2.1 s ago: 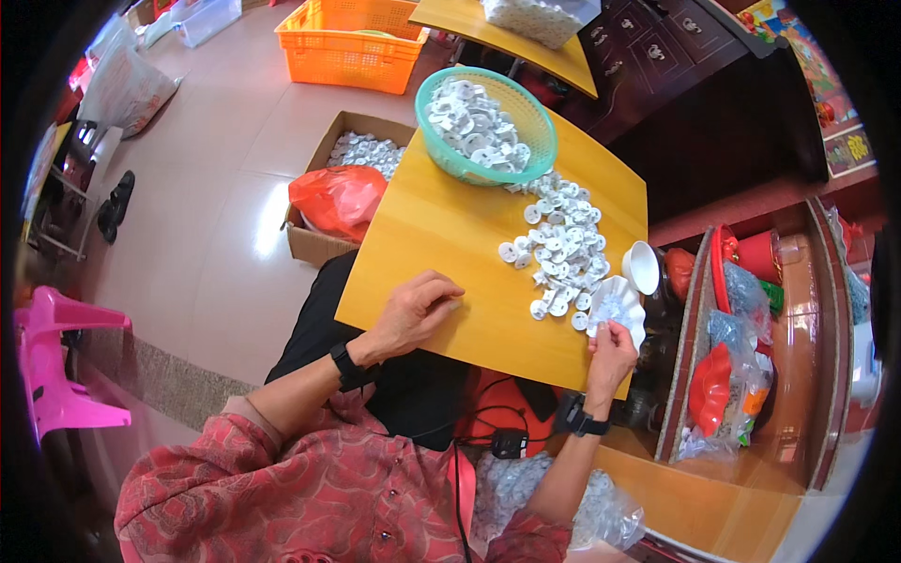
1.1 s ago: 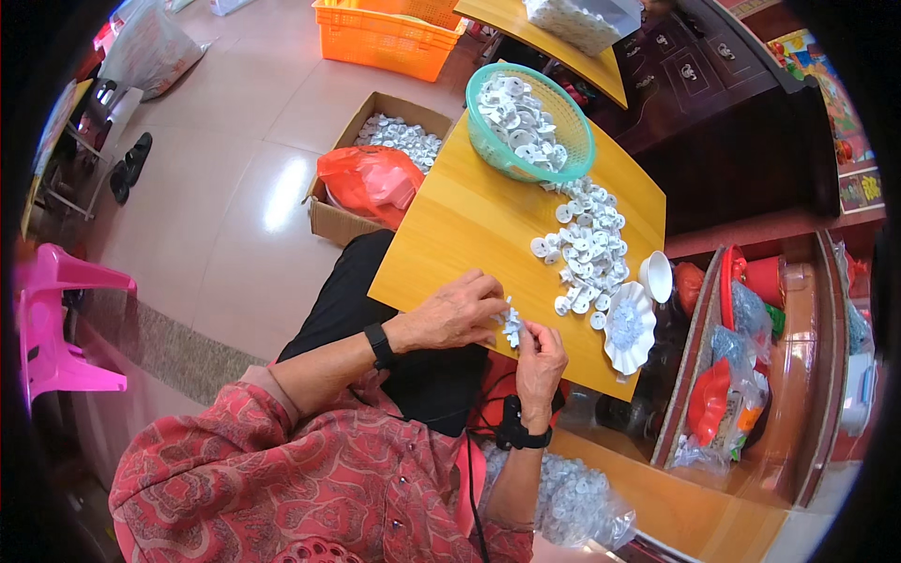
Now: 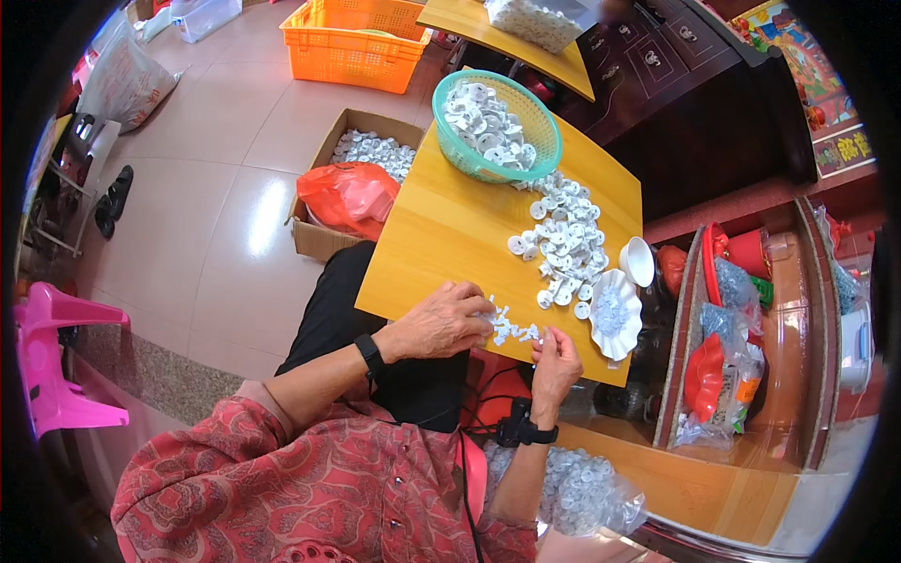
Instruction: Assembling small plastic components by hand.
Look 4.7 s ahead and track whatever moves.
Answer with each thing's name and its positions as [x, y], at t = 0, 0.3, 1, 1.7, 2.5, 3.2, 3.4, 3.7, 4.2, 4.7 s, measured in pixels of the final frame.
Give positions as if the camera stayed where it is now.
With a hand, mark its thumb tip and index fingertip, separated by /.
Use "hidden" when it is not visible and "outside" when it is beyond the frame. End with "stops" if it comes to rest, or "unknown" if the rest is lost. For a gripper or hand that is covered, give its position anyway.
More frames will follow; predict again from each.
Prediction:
bunch of small translucent plastic pins: [511, 328] [509, 328] [509, 327] [508, 326] [501, 324] [501, 324] [495, 318] [495, 318] [508, 327] [519, 329]
left hand: [481, 342]/[485, 333] [478, 333]/[485, 323] [479, 327]/[483, 316] [478, 329]/[483, 320] [478, 344]/[488, 331] [476, 341]/[488, 326] [476, 342]/[478, 330] [477, 341]/[475, 329] [478, 335]/[481, 326] [494, 359]/[506, 342]
right hand: [549, 333]/[548, 330] [551, 337]/[552, 331] [556, 336]/[556, 328] [537, 344]/[540, 343] [518, 338]/[521, 334] [521, 337]/[524, 329] [503, 337]/[505, 330] [506, 336]/[507, 326] [534, 348]/[536, 334] [530, 355]/[529, 344]

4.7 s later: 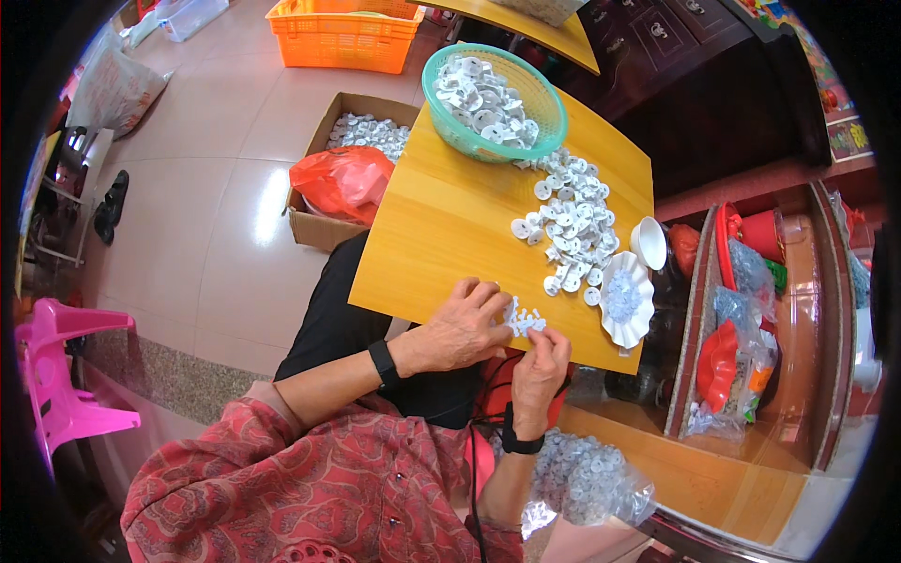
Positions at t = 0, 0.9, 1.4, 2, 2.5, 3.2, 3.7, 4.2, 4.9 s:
white round plastic disc: [520, 228] [520, 228] [520, 228] [520, 228] [520, 228] [520, 228] [520, 228] [531, 228] [493, 305]
left hand: [499, 351]/[510, 333] [462, 326]/[466, 312] [475, 330]/[484, 316] [455, 304]/[470, 289] [458, 317]/[466, 308] [455, 325]/[463, 318] [464, 290]/[471, 277] [517, 233]/[518, 228] [486, 303]/[497, 292]
right hand: [536, 344]/[535, 333] [547, 355]/[547, 341] [547, 359]/[551, 347] [524, 343]/[527, 334] [488, 338]/[488, 326] [483, 332]/[484, 314] [467, 336]/[468, 318] [478, 335]/[481, 334] [510, 330]/[518, 319]

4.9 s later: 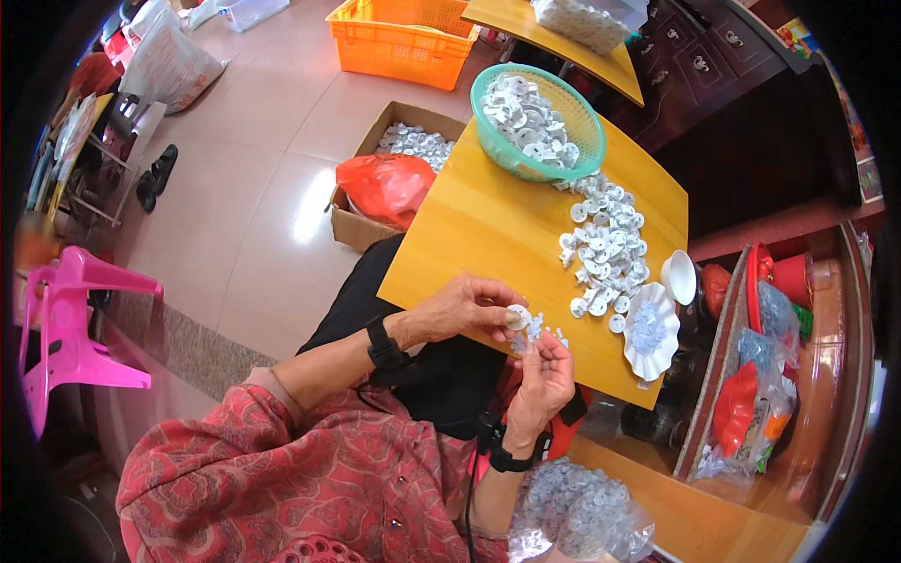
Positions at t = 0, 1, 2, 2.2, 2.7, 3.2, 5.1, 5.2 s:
white round plastic disc: [518, 317] [512, 333] [506, 322] [509, 327] [513, 327] [522, 270] hidden hidden
left hand: [512, 314]/[524, 306] [498, 335]/[517, 320] [498, 327]/[514, 317] [500, 329]/[515, 317] [503, 331]/[519, 321] [525, 265]/[529, 268] [476, 279]/[490, 264] [475, 281]/[489, 266]
right hand: [532, 344]/[541, 335] [518, 346]/[532, 335] [514, 339]/[530, 328] [514, 340]/[529, 329] [520, 338]/[530, 333] [539, 335]/[551, 332] [483, 344]/[488, 337] [483, 343]/[487, 337]

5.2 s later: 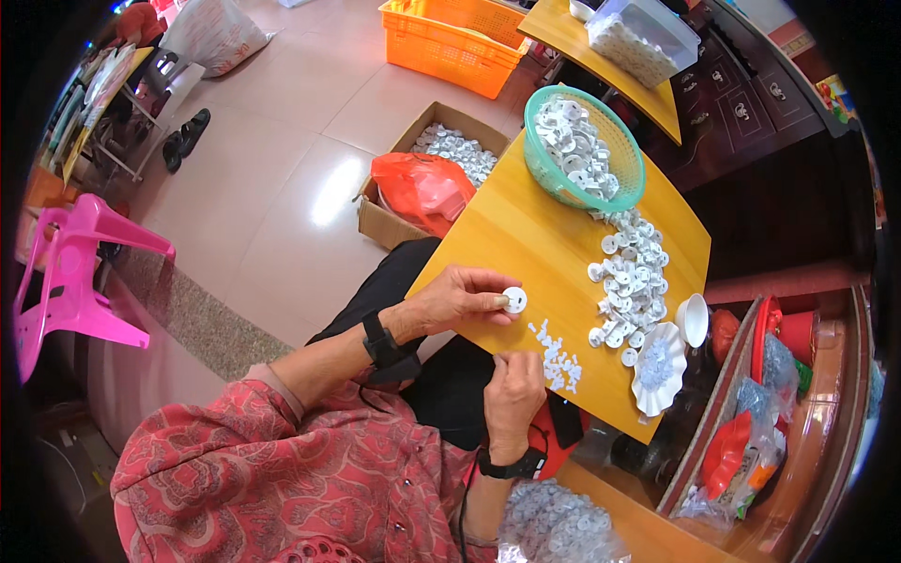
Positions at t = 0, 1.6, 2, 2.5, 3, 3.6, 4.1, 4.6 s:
white round plastic disc: [514, 300] [524, 348] stops
left hand: [504, 298]/[519, 284] [513, 344]/[534, 331] [512, 348]/[534, 335] [511, 344]/[531, 334] [512, 356]/[531, 339] [516, 361]/[533, 345] [514, 355]/[531, 337] [519, 360]/[537, 342]
right hand: [500, 359]/[506, 354] [526, 360]/[545, 356] [529, 360]/[544, 358] [526, 360]/[544, 355] [526, 360]/[543, 356] stops

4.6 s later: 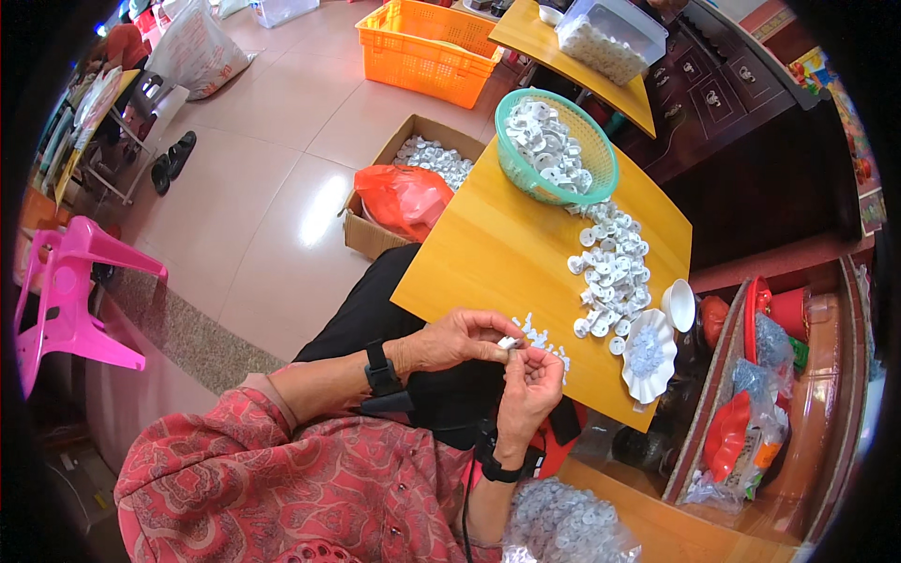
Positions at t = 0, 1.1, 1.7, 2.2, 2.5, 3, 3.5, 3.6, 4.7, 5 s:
white round plastic disc: [576, 263] [581, 259] [541, 273] [496, 289] [494, 295] [501, 330] [504, 337] [505, 338] [506, 345] [504, 347]
left hand: [504, 352]/[520, 334] [568, 275]/[569, 273] [524, 284]/[524, 277] [500, 281]/[502, 282] [485, 279]/[497, 282] [489, 317]/[507, 317] [491, 320]/[511, 322] [492, 321]/[512, 324] [503, 332]/[513, 334] [503, 333]/[512, 336]
right hand: [515, 351]/[526, 354] [529, 355]/[533, 352] [493, 343]/[510, 327] [474, 352]/[500, 332] [482, 352]/[488, 349] [512, 349]/[510, 346] [514, 350]/[516, 354] stops

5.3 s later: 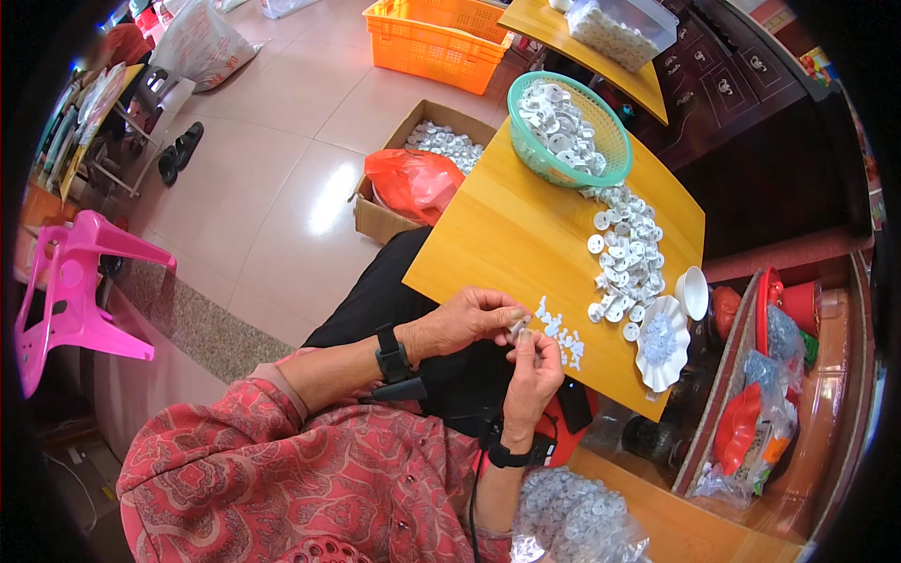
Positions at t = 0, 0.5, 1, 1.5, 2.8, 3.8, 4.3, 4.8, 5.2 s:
white round plastic disc: [518, 327] [519, 328] [572, 161] hidden hidden hidden hidden hidden hidden
white round plastic disc: [595, 243] [595, 243] [595, 243] [611, 245] [516, 284] [514, 319] [520, 334] stops
left hand: [517, 311]/[527, 317] [518, 314]/[527, 321] [577, 159]/[575, 176] [606, 249]/[610, 243] [517, 280]/[515, 285] [509, 309]/[527, 308] [511, 327]/[532, 323] stops
right hand: [527, 335]/[522, 341] [525, 333]/[520, 338] [524, 333]/[522, 337] [533, 344]/[536, 347] [510, 345]/[517, 338] [532, 341]/[536, 332] [530, 343]/[535, 335] [525, 345]/[539, 335] [522, 344]/[537, 335]

